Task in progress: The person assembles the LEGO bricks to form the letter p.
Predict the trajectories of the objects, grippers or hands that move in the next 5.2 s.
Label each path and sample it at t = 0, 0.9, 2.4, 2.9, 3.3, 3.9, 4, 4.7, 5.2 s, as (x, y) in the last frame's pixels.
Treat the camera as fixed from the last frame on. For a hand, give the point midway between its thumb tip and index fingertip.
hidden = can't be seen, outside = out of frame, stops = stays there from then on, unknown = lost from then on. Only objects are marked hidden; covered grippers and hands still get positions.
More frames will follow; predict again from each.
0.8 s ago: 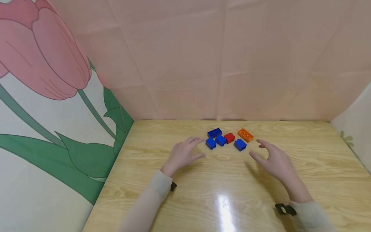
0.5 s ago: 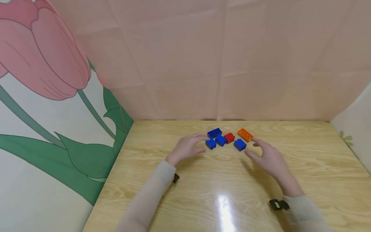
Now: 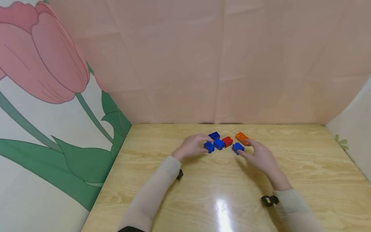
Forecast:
blue square LEGO brick: (209, 147) (210, 148) (213, 152) (218, 156) (221, 159) (222, 161) stops
blue square LEGO brick: (238, 148) (238, 148) (244, 149) (243, 150) (243, 151) (242, 151) (241, 151) (235, 152) (228, 156)
left hand: (218, 147) (220, 149) (223, 152) (227, 156) (229, 159) (229, 161) stops
right hand: (248, 146) (242, 145) (249, 148) (248, 149) (248, 149) (248, 150) (248, 150) (242, 152) (235, 156)

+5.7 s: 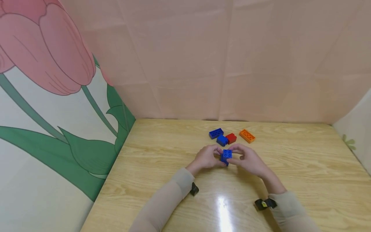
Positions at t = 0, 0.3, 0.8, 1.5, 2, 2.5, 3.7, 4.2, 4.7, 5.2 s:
right hand: (234, 155) (233, 154) (233, 152) (232, 154) (232, 154) (233, 153) (258, 132) (258, 134) (256, 137) (257, 137)

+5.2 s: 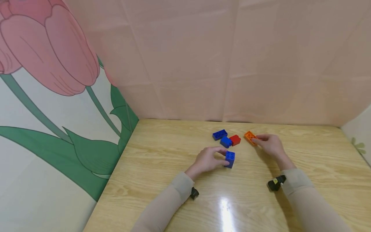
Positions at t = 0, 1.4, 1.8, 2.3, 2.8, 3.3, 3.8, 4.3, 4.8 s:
orange rectangular LEGO brick: (251, 138) (252, 143) (253, 143) (253, 142) (256, 140) (256, 142) (247, 145) (240, 151) (237, 153)
right hand: (261, 139) (262, 140) (263, 142) (264, 142) (265, 140) (263, 141) (255, 145) (248, 151) (244, 154)

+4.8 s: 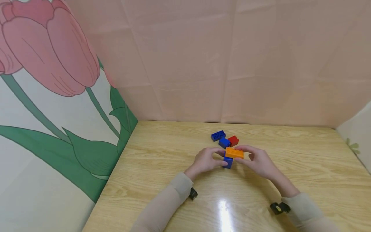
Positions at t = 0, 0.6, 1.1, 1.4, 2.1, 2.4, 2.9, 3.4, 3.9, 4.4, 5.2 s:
right hand: (242, 154) (242, 156) (242, 156) (241, 157) (241, 157) (241, 157) (249, 150) (248, 141) (244, 139) stops

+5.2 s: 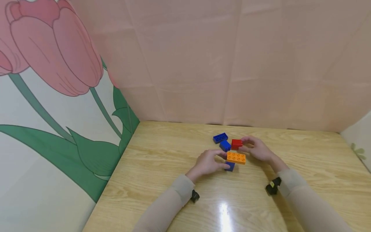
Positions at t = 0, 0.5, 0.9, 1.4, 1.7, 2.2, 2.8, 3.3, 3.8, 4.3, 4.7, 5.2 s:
red square LEGO brick: (237, 144) (243, 145) (245, 143) (243, 143) (239, 147) (234, 152) stops
right hand: (247, 145) (253, 145) (256, 143) (252, 142) (247, 146) (241, 152) (239, 151) (238, 152) (238, 152) (238, 153) (238, 153) (241, 148)

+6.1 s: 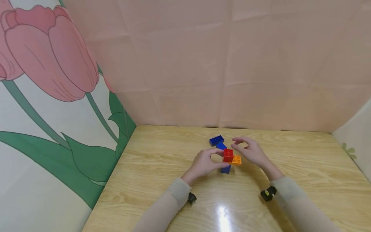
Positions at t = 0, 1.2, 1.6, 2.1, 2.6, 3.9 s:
blue square LEGO brick: (221, 147) (222, 147) (223, 147) (228, 145) (233, 142) (242, 153)
right hand: (239, 143) (230, 149) (232, 149) (237, 147) (242, 143) (249, 152)

